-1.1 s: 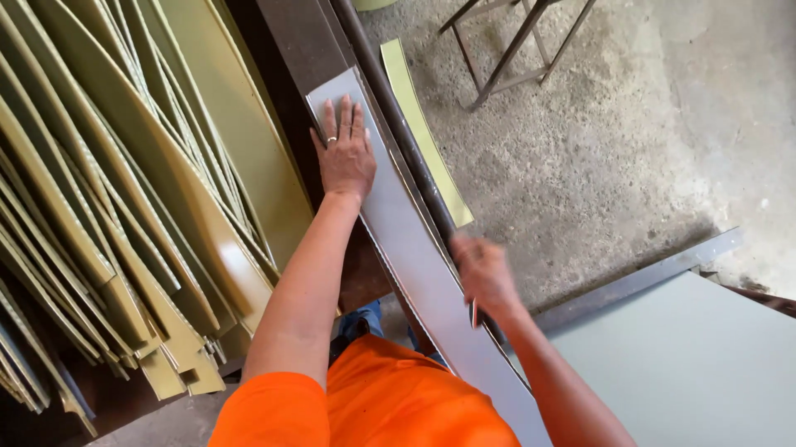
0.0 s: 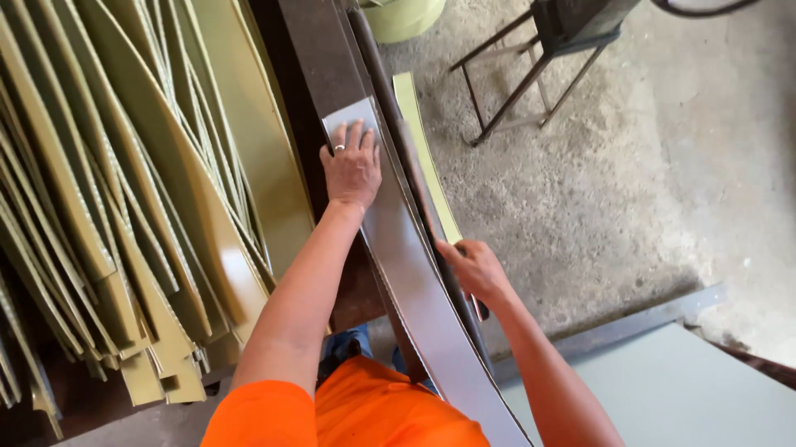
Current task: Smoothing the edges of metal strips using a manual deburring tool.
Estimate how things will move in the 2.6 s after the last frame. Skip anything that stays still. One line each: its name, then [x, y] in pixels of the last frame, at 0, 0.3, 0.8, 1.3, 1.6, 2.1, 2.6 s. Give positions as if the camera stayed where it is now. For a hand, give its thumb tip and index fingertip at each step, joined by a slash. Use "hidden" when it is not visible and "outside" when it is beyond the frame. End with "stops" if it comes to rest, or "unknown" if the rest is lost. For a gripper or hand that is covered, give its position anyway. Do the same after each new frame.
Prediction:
curved grey metal strip: [417, 288] [419, 284] [415, 281] [416, 283] [416, 284] [429, 295] [434, 271]
long metal deburring tool: [434, 217] [489, 150] [418, 195] [430, 160] [427, 157] [522, 335] [504, 237]
left hand: [377, 147]/[371, 124] [370, 144]/[363, 115] [370, 142]/[362, 113] [370, 142]/[362, 112] [374, 141]/[366, 112] [379, 135]/[371, 107] [469, 384]/[447, 358]
right hand: [440, 244]/[452, 266] [476, 194]/[471, 222] [423, 215]/[433, 242] [424, 194]/[426, 218] [421, 194]/[433, 214] [501, 373]/[519, 379] [465, 269]/[471, 276]

